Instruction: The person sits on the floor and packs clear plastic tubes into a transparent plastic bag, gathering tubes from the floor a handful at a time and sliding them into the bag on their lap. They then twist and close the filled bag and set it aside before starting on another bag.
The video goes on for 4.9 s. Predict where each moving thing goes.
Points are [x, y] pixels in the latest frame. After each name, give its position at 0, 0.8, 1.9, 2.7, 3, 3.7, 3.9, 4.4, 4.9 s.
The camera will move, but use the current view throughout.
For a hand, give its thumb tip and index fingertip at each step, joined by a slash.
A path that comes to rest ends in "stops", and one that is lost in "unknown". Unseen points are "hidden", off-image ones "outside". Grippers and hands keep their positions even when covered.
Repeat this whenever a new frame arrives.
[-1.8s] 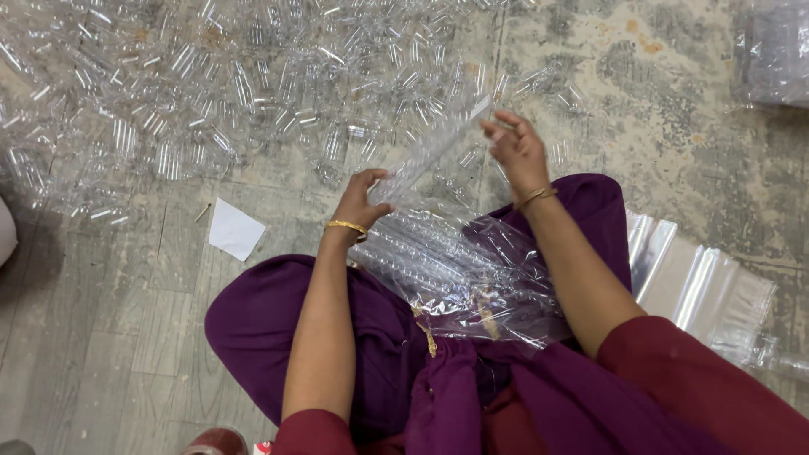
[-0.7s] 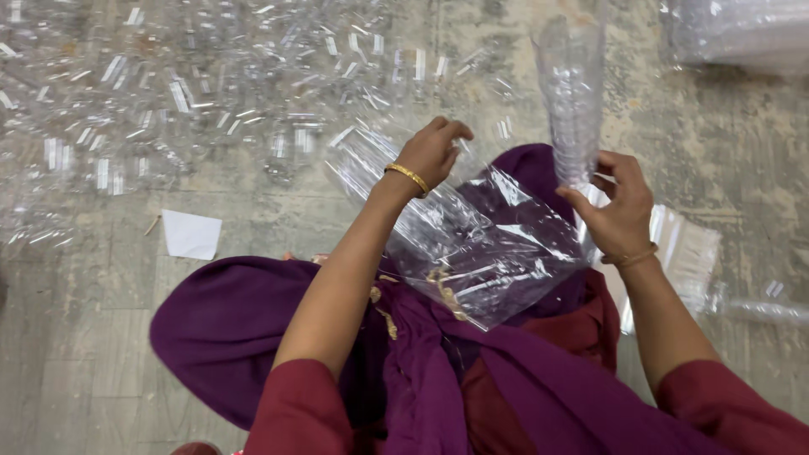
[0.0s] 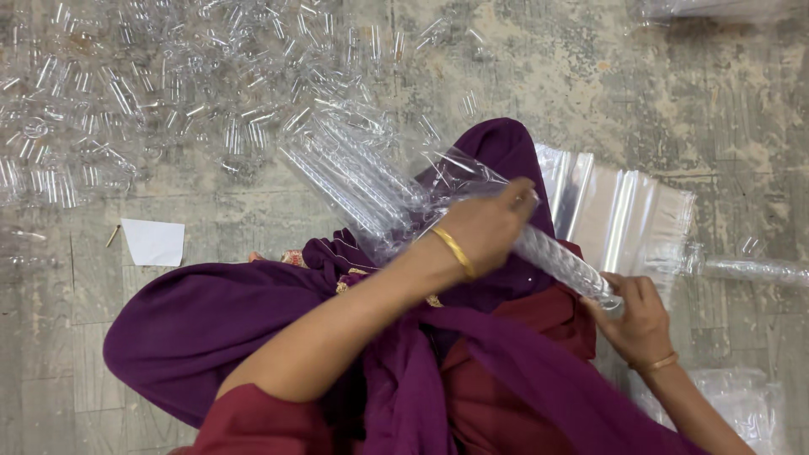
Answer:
stack of clear plastic tubes: [537, 248] [427, 202] hidden hidden hidden hidden hidden hidden hidden
stack of clear plastic tubes: hidden hidden hidden [290, 174] [301, 172] [350, 175] [351, 169] [348, 165] [338, 156]
clear bag filled with tubes: [404, 196] [426, 229] [366, 213] stops
left hand: [506, 228]/[518, 207] [578, 305]/[590, 278] [298, 179]/[282, 155] [303, 160]/[261, 139] [314, 162]/[273, 136] [365, 210]/[363, 172] [363, 207]/[362, 167] [370, 194]/[359, 156] [351, 175]/[325, 151]
right hand: [585, 301]/[606, 275] [479, 238]/[479, 211] [411, 108]/[420, 74] [329, 142]/[313, 95] [365, 159]/[335, 116] [387, 216]/[332, 158] [385, 214]/[337, 146] [349, 170]/[324, 116] [395, 123]/[380, 92]

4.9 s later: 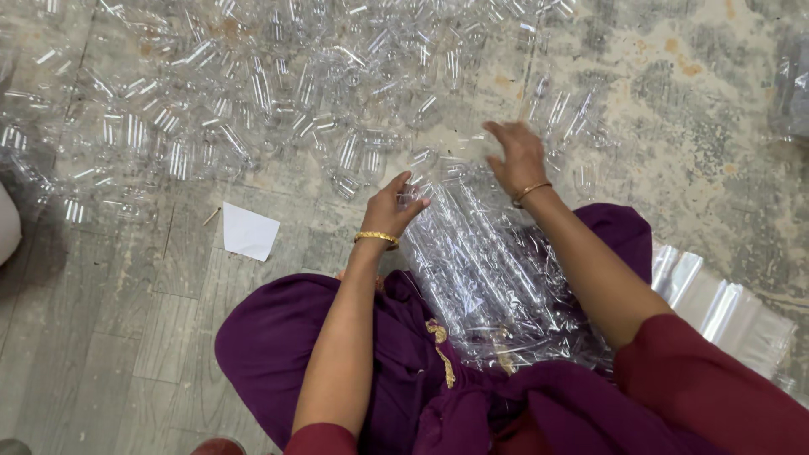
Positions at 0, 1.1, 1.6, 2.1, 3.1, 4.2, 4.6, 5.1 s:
stack of clear plastic tubes: [420, 181] [422, 178] [427, 178] [425, 176] [433, 182] [443, 164] [442, 161] [465, 157]
left hand: [428, 202]/[407, 172] [415, 207]/[405, 172] [409, 210]/[404, 175] [401, 214]/[398, 180] [401, 218]/[405, 184] [410, 214]/[404, 178] [405, 210]/[398, 176] [412, 212]/[410, 177]
right hand: [484, 163]/[478, 130] [498, 174]/[526, 159] [496, 162]/[486, 123] [515, 144]/[514, 129] [485, 184]/[470, 147] [551, 130]/[584, 76] [485, 184]/[478, 133] [513, 121]/[514, 110]

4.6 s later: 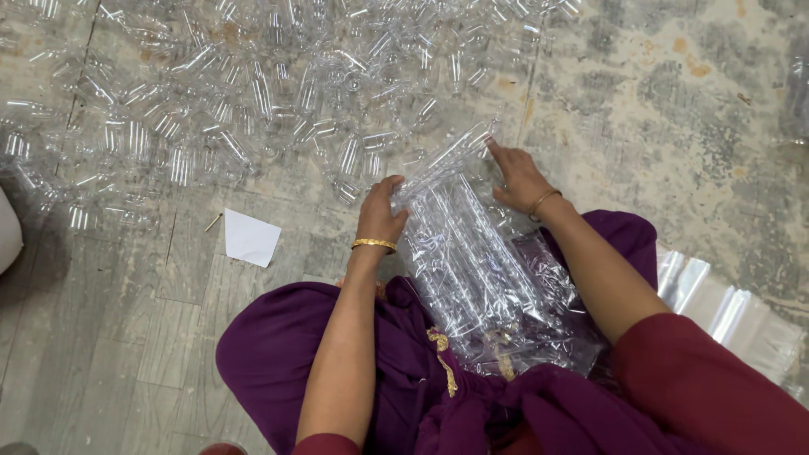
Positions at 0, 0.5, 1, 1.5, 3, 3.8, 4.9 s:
stack of clear plastic tubes: [445, 163] [468, 159] [483, 156] [489, 124] [589, 355] [517, 232] hidden
clear bag filled with tubes: [487, 278] [487, 278] [487, 278] [487, 278] [497, 266] [536, 291] outside
left hand: [408, 212]/[400, 178] [415, 214]/[413, 179] [417, 212]/[414, 177] [451, 216]/[451, 173] [563, 305]/[580, 290] [645, 406]/[707, 353] outside
right hand: [488, 186]/[481, 134] [517, 123]/[518, 112] [558, 113]/[577, 83] [510, 189]/[514, 145] [646, 395]/[674, 374] [582, 299]/[592, 264] outside

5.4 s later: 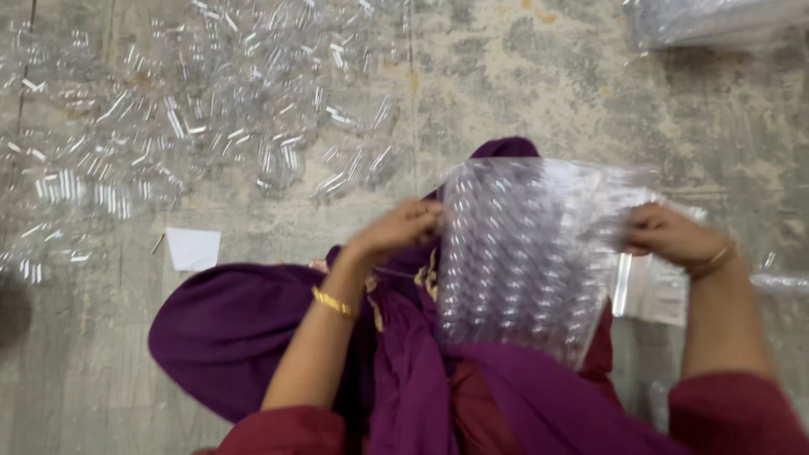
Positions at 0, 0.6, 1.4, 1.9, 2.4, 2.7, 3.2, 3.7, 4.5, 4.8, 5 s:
clear bag filled with tubes: [525, 259] [637, 254] outside outside outside outside outside outside hidden hidden hidden
empty clear plastic bag: hidden hidden hidden hidden [588, 227] [588, 227] [577, 240] [585, 238] [390, 228] [350, 247] [364, 242]
left hand: [451, 218]/[458, 232] [529, 264]/[542, 208] [522, 254]/[579, 243] [511, 221]/[549, 210] [522, 198]/[553, 187] [532, 218]/[560, 208] [526, 217]/[540, 200] [532, 215]/[542, 199] [327, 173]/[337, 161] [313, 197]/[321, 193] [346, 195]/[360, 192]
right hand: [617, 223]/[620, 241] [633, 306]/[672, 300] outside [666, 430]/[641, 425] [570, 239]/[583, 221] [568, 246]/[572, 238] [580, 216]/[586, 195] [595, 230]/[597, 222] [478, 170]/[489, 142] [391, 184]/[381, 174] [355, 209]/[354, 200]

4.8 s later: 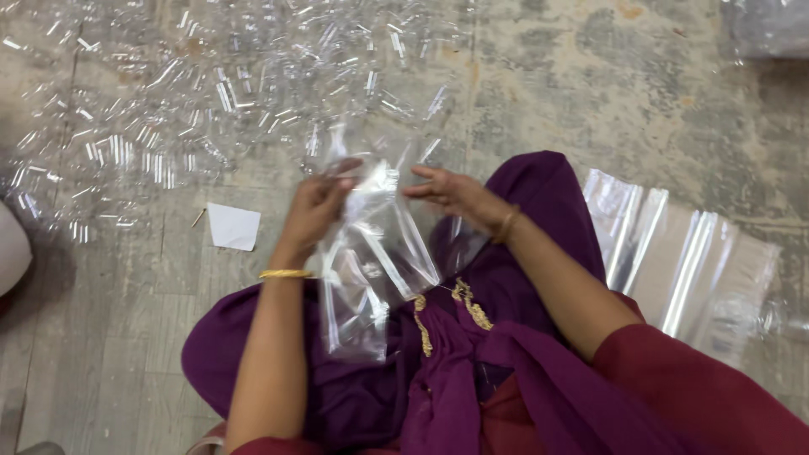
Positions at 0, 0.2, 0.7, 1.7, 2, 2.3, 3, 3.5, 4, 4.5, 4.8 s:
empty clear plastic bag: [386, 240] [400, 235] [394, 214] [434, 116] [393, 141] [365, 172] [387, 190] [410, 181] [399, 155] [398, 152] [422, 156]
left hand: [353, 185]/[361, 180] [386, 185]/[400, 182] [337, 188]/[345, 187] [196, 235]/[204, 218] [374, 170]/[369, 141] [343, 182]/[346, 163] [367, 171]/[377, 160] [365, 179]/[371, 163] [357, 180]/[333, 145] [416, 182]/[411, 163] [400, 156]/[396, 151]
right hand: [435, 179]/[423, 166] [393, 200]/[392, 190] [419, 173]/[424, 180] [463, 121]/[453, 103] [413, 142]/[393, 142] [440, 140]/[421, 147] [431, 151]/[421, 141] [451, 160]/[451, 157] [453, 160]/[454, 166] [437, 180]/[438, 181] [474, 152]/[477, 159]

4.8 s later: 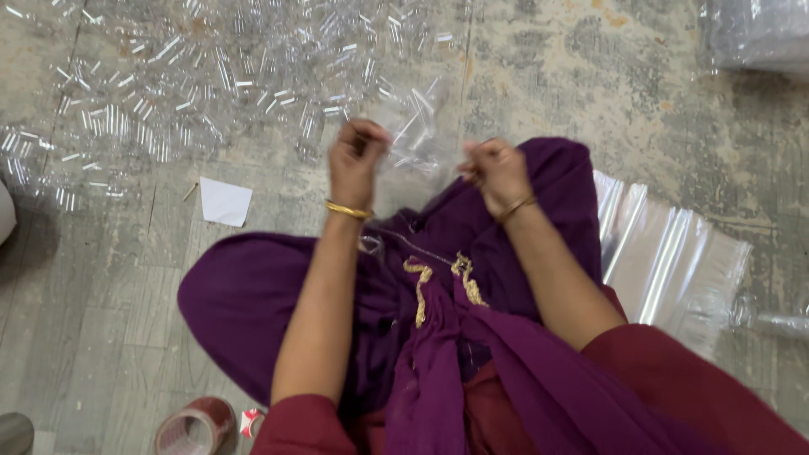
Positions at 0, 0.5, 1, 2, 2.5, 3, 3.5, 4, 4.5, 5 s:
empty clear plastic bag: [415, 145] [446, 146] [517, 157] [624, 158] outside [498, 4] [500, 85] [607, 154] [517, 192] [461, 208]
bunch of loose clear tubes: hidden hidden hidden [367, 31] [357, 46] [363, 89] [404, 185] [398, 179] [390, 179] [389, 140]
left hand: [394, 144]/[390, 139] [378, 161]/[391, 114] [562, 245]/[588, 167] [464, 165]/[471, 153] outside outside [354, 106]/[348, 86] [244, 141]/[237, 144] [369, 111]/[340, 98] [341, 74]/[340, 79]
right hand: [465, 146]/[468, 153] [519, 158]/[527, 141] [466, 96]/[441, 83] [591, 83]/[530, 100] outside outside [397, 98]/[381, 63] [511, 86]/[509, 77] [404, 140]/[411, 93] [364, 265]/[343, 224]

